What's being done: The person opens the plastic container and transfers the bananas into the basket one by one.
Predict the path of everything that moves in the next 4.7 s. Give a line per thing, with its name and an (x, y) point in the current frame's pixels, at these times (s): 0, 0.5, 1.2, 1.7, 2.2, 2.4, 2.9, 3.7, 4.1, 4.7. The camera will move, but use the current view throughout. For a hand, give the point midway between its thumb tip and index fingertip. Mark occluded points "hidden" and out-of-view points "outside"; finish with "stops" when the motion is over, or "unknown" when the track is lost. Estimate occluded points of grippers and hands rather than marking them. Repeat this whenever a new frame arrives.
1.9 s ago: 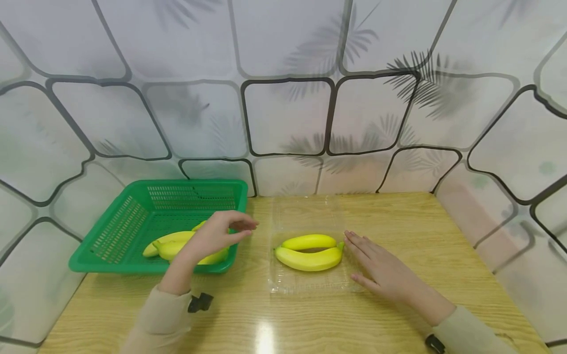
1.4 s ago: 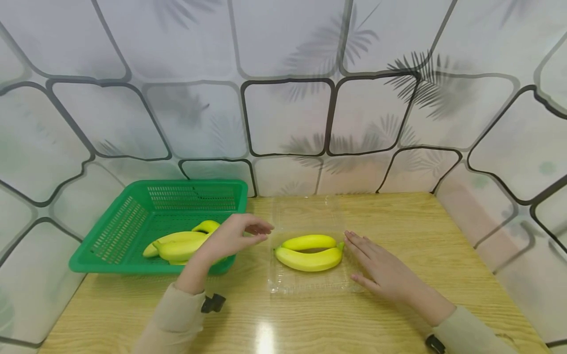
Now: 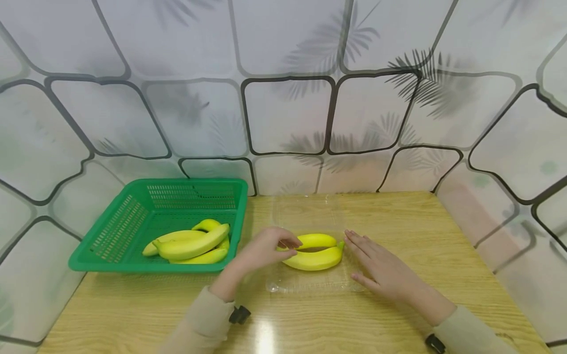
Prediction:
left hand: (299, 249) (304, 252) (306, 257) (305, 260) (301, 260) (301, 259) (301, 262) (302, 262) (303, 261) (305, 255)

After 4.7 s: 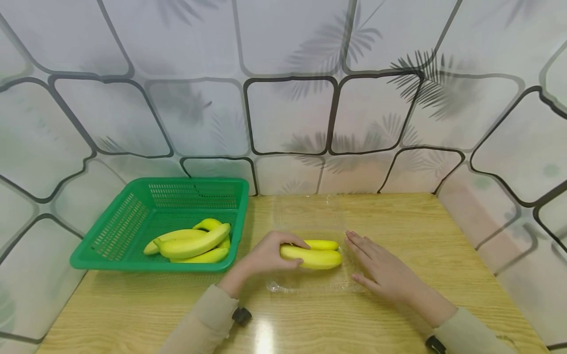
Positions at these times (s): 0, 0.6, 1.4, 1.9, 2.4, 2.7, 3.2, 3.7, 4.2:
large pale yellow banana: (310, 259) (306, 253) (299, 245) (280, 234) (260, 225) (251, 221) (237, 221) (223, 220) (207, 215)
left hand: (306, 255) (301, 246) (290, 235) (272, 226) (252, 219) (243, 216) (230, 216) (212, 215) (197, 212)

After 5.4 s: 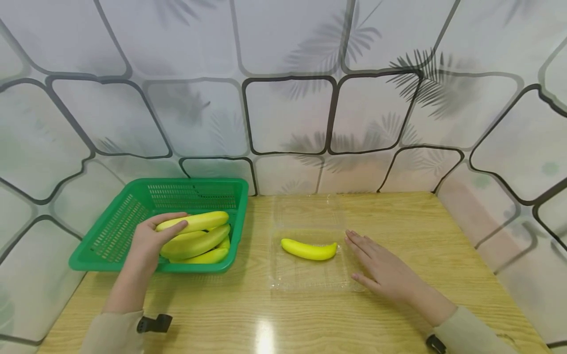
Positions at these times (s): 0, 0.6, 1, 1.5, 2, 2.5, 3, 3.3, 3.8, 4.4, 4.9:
large pale yellow banana: (193, 222) (194, 229) (195, 231) (212, 212) stops
left hand: (192, 217) (193, 222) (193, 223) (190, 221) (192, 220) (200, 220) (210, 220) (220, 221) (233, 220) (252, 217) (272, 223)

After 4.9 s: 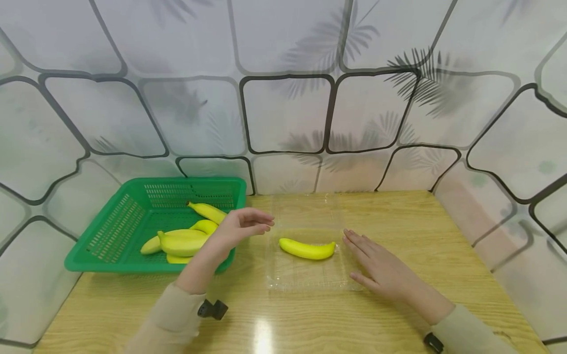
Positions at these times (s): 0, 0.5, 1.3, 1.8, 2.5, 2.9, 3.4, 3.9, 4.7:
left hand: (270, 223) (283, 228) (295, 232) (304, 235) (316, 244) (315, 247) (314, 254) stops

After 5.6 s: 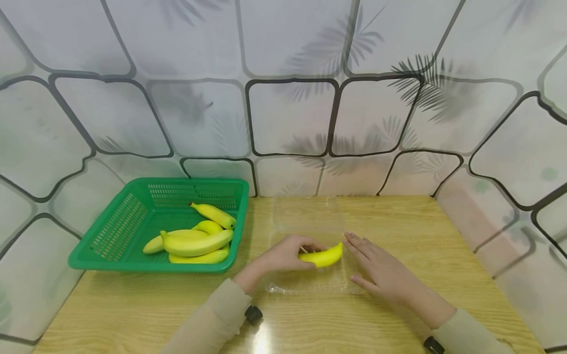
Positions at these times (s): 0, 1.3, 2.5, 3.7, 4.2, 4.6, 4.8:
small bright yellow banana: (320, 259) (317, 254) (280, 239) (223, 227) (208, 226) (202, 227) (200, 228)
left hand: (322, 258) (315, 253) (280, 239) (225, 226) (210, 226) (204, 226) (202, 226)

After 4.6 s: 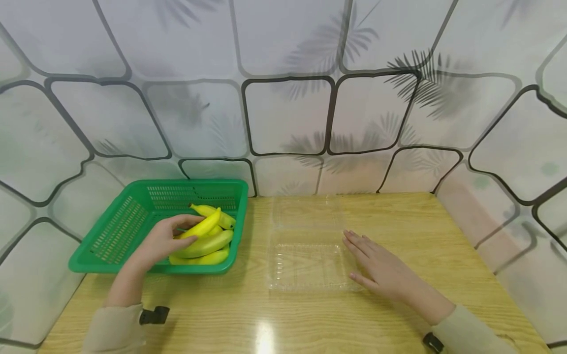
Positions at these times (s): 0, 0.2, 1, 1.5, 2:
small bright yellow banana: (201, 228) (200, 229) (196, 231) (195, 232) (180, 212)

